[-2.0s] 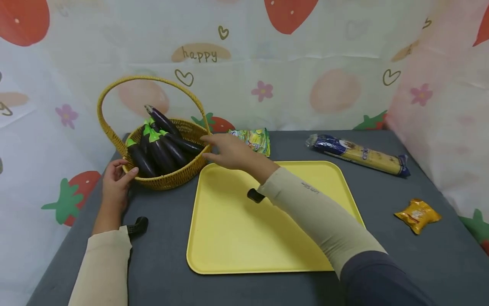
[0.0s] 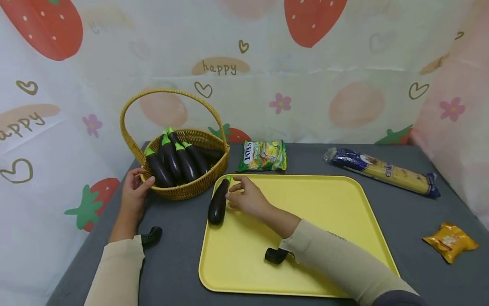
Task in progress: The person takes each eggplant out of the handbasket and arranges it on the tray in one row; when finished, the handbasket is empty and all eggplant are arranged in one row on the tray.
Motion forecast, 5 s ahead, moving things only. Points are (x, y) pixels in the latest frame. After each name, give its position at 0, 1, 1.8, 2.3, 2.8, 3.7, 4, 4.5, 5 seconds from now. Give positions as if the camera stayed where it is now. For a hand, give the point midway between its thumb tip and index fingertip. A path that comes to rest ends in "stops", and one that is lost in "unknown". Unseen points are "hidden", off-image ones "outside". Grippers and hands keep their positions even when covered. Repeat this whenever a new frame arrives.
dark eggplant with green cap: (187, 164) (183, 158) (240, 189) (236, 202) stops
dark eggplant with green cap: (199, 159) (199, 159) (199, 159) (199, 159) (192, 152) (231, 154) (253, 187) (252, 208) (252, 208)
eggplant with purple stem: (209, 154) (209, 154) (209, 154) (209, 154) (209, 154) (209, 154) (209, 154) (209, 154) (193, 149)
right hand: (227, 181) (189, 152) (240, 174) (233, 173) (196, 149) (230, 151) (249, 175) (230, 165) (198, 148)

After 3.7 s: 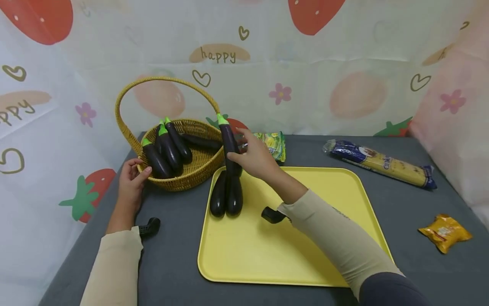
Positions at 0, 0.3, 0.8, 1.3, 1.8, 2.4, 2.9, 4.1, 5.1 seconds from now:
dark eggplant with green cap: (231, 146) (253, 179) (253, 200) stops
eggplant with purple stem: (202, 142) (202, 142) (202, 142) (191, 140) (191, 140) (194, 138) (266, 170) (267, 191) (267, 191)
right hand: (229, 143) (248, 167) (228, 157) (196, 139) (200, 146) (199, 137) (257, 163) (219, 150) (162, 148)

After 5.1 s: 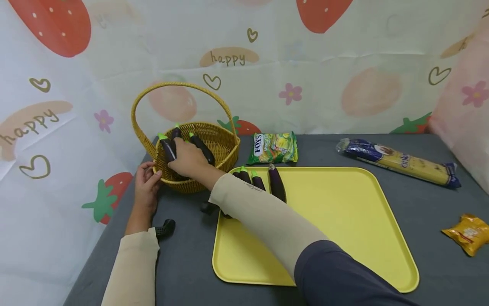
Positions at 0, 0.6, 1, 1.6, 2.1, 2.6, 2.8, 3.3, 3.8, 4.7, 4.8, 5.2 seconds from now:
dark eggplant with green cap: (170, 155) (261, 157) (298, 181) (298, 198) (299, 200) stops
dark eggplant with green cap: (202, 149) (202, 149) (202, 149) (202, 149) (202, 149) (206, 144) (203, 144) (227, 134) (297, 155) (320, 204) (316, 201) (316, 201)
right hand: (176, 151) (255, 147) (289, 169) (289, 173) (211, 144) (206, 146) (205, 147) (215, 137) (277, 156) (300, 170) (283, 162) (201, 145)

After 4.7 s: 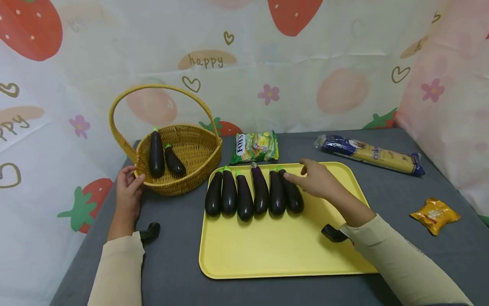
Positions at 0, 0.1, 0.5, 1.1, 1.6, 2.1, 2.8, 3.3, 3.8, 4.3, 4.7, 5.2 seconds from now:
dark eggplant with green cap: (293, 192) (286, 182) stops
dark eggplant with green cap: (174, 162) (174, 162) (174, 162) (179, 160) (201, 148) (294, 161) (309, 193) (303, 187) stops
dark eggplant with green cap: (157, 154) (157, 154) (157, 154) (157, 154) (157, 154) (157, 154) (157, 154) (157, 154) (156, 154) (153, 161) (152, 159) (186, 144)
right hand: (281, 167) (265, 161) (183, 147) (180, 159) (200, 137) (286, 152) (302, 173) (202, 149) (161, 157) (158, 162) (160, 159) (189, 145)

